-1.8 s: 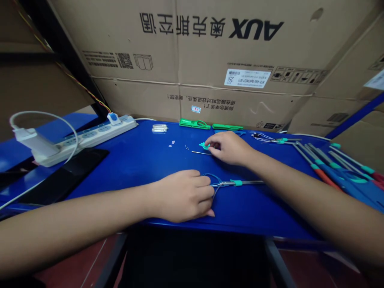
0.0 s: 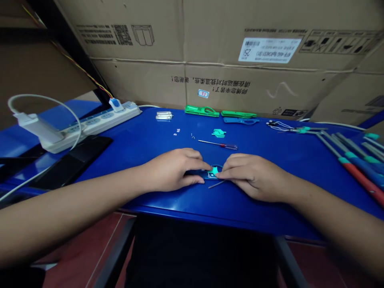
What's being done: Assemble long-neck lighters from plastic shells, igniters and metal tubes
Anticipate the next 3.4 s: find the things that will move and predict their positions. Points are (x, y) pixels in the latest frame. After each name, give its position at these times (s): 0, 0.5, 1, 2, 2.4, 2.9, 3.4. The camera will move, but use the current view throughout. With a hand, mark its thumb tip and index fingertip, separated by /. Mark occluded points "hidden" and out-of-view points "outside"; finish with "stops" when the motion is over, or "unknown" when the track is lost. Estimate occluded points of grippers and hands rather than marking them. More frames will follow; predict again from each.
left hand: (205, 183)/(214, 171) (204, 182)/(213, 182) (205, 180)/(213, 167) (206, 174)/(214, 162) (211, 185)/(210, 174) (208, 170)/(208, 166) (165, 118)/(167, 115)
right hand: (228, 177)/(213, 182) (224, 175)/(218, 175) (213, 173)/(220, 175) (217, 164)/(223, 168) (232, 174)/(228, 172) (229, 176)/(226, 172) (226, 153)/(224, 155)

